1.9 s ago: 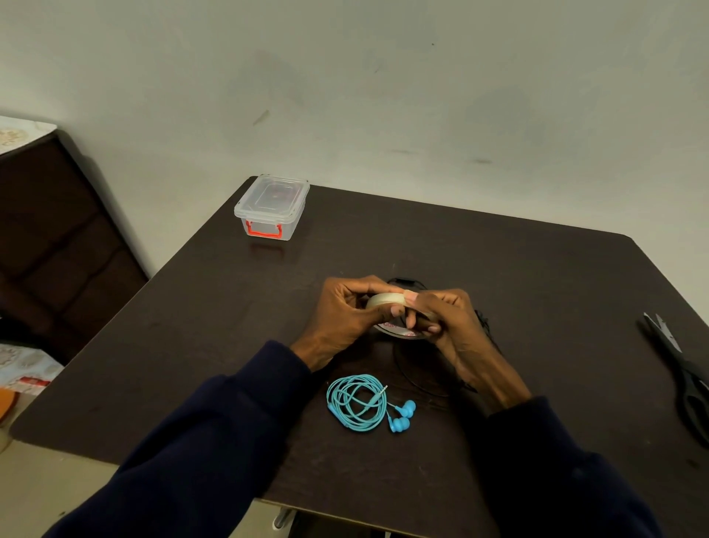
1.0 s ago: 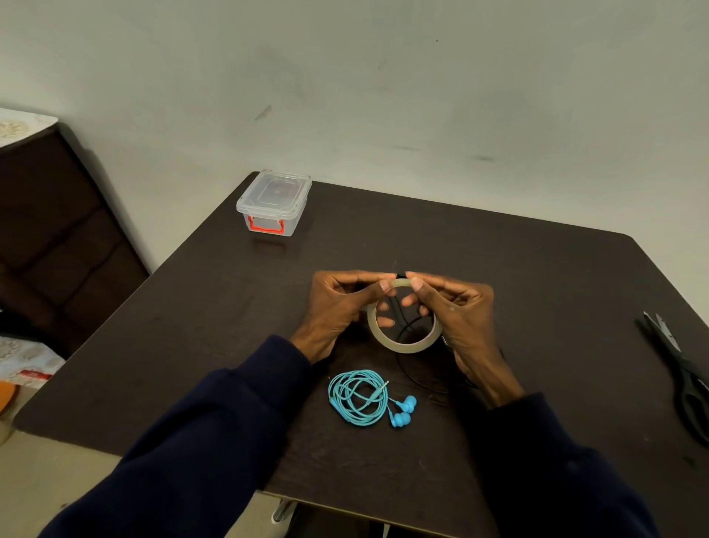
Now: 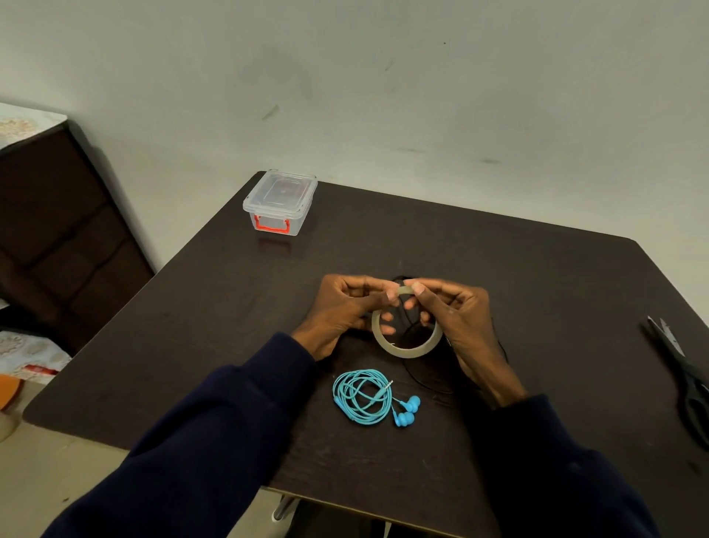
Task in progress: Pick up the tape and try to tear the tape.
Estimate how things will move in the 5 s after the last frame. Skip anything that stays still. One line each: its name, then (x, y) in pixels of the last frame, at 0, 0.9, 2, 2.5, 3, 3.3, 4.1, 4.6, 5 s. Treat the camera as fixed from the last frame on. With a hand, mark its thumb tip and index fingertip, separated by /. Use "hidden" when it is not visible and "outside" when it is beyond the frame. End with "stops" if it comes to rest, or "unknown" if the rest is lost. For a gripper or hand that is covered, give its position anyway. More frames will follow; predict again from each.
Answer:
roll of cream masking tape: (407, 323) (403, 312) (397, 298) (396, 293) (398, 297) (396, 296) (397, 300) (394, 296) (400, 297)
left hand: (393, 296)/(395, 289) (386, 282)/(392, 273) (391, 299)/(391, 286) (374, 279)/(382, 272) (386, 294)/(392, 286) (372, 284)/(384, 286) (389, 286)/(392, 285) (364, 266)/(391, 271) (393, 288)/(391, 271)
right hand: (417, 287)/(409, 279) (421, 285)/(417, 270) (402, 299)/(400, 299) (410, 295)/(403, 292) (409, 300)/(402, 292) (410, 300)/(400, 290) (405, 308)/(403, 292) (411, 301)/(401, 291) (410, 303)/(404, 285)

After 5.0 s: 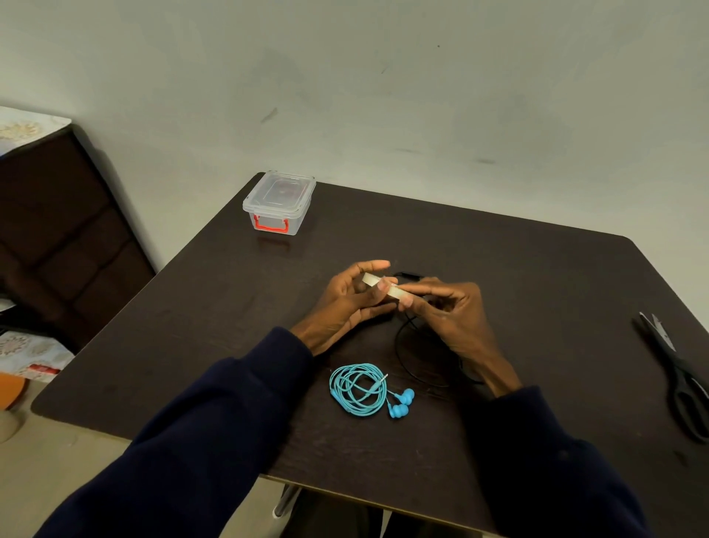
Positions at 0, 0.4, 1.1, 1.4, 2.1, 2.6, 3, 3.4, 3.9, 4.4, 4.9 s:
left hand: (387, 284)/(386, 268) (372, 276)/(384, 268) (379, 277)/(386, 268) (384, 276)/(382, 267) (384, 283)/(384, 266) (376, 283)/(383, 270) (389, 278)/(386, 271) (375, 268)/(392, 276) (389, 289)/(387, 275) (393, 273)/(391, 277) (376, 264)/(397, 277)

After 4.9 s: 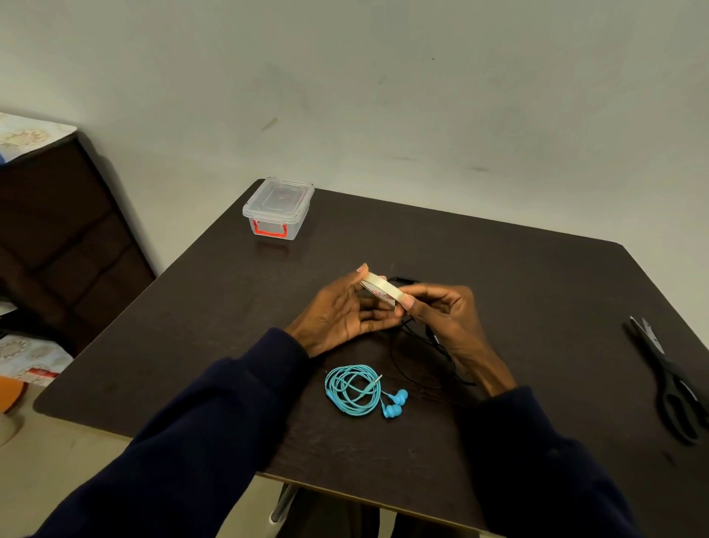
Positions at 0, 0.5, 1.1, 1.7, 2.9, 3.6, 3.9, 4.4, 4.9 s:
roll of cream masking tape: (389, 293) (389, 296) (384, 294) (386, 300) (389, 291) (380, 290) (379, 298) (382, 312) (387, 329)
left hand: (371, 269)/(392, 282) (384, 296)/(384, 280) (366, 268)/(393, 281) (382, 292)/(389, 281) (382, 275)/(389, 281) (380, 278)/(382, 279) (369, 274)/(381, 295) (375, 296)/(378, 285) (382, 319)/(381, 303)
right hand: (404, 298)/(394, 288) (398, 298)/(394, 295) (406, 298)/(396, 290) (401, 299)/(394, 296) (408, 299)/(397, 286) (388, 294)/(383, 289) (397, 304)/(385, 294) (401, 314)/(387, 326) (405, 334)/(388, 335)

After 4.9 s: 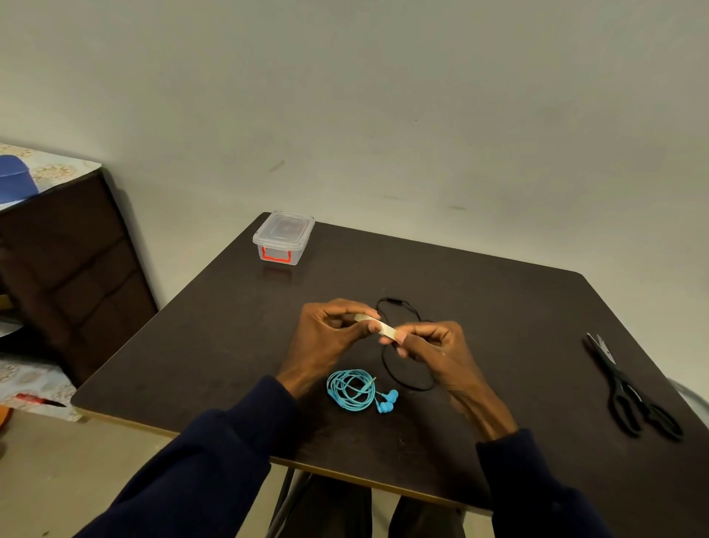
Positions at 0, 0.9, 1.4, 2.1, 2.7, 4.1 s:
roll of cream masking tape: (382, 329) (376, 332) (374, 338) (373, 340) (372, 342) (371, 352)
left hand: (378, 321)/(378, 309) (346, 308)/(367, 322) (375, 327)/(381, 313) (349, 325)/(354, 312) (365, 330)/(371, 313) (365, 337)/(369, 326)
right hand: (397, 334)/(383, 336) (404, 337)/(383, 332) (396, 339)/(380, 337) (401, 344)/(381, 331) (391, 342)/(379, 332) (387, 350)/(377, 358)

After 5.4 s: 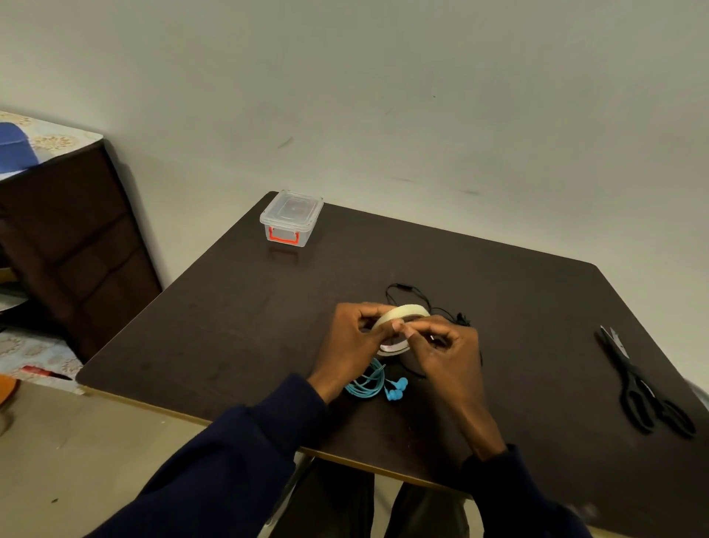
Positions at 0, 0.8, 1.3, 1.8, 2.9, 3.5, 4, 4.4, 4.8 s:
roll of cream masking tape: (399, 329) (392, 330) (395, 332) (390, 334) (390, 334) (388, 332) (390, 332) (390, 329) (384, 322)
left hand: (401, 319)/(404, 308) (390, 321)/(397, 312) (376, 321)/(377, 306) (377, 321)/(383, 311) (374, 321)/(377, 307) (371, 319)/(375, 299) (374, 317)/(383, 310) (366, 317)/(370, 303) (362, 323)/(369, 317)
right hand: (406, 329)/(400, 325) (406, 329)/(396, 333) (415, 332)/(397, 331) (404, 330)/(395, 343) (412, 343)/(388, 329) (412, 339)/(390, 321) (412, 330)/(393, 322) (415, 335)/(395, 325) (414, 334)/(394, 320)

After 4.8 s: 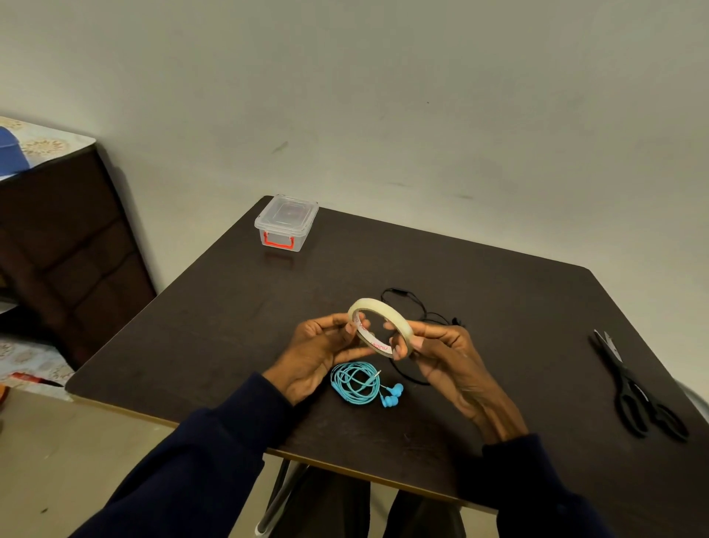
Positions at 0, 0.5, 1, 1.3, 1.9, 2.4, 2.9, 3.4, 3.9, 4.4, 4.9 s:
left hand: (358, 329)/(365, 323) (375, 322)/(385, 311) (369, 324)/(374, 316) (364, 321)/(368, 312) (360, 322)/(363, 313) (380, 333)/(387, 317) (371, 327)/(377, 316) (363, 326)/(368, 313) stops
right hand: (409, 340)/(389, 326) (394, 333)/(381, 324) (402, 338)/(383, 328) (408, 343)/(384, 328) (405, 343)/(387, 322) (399, 337)/(390, 336) (404, 337)/(387, 327) (408, 341)/(390, 328) (406, 341)/(391, 333) (406, 346)/(391, 332) (403, 340)/(393, 333)

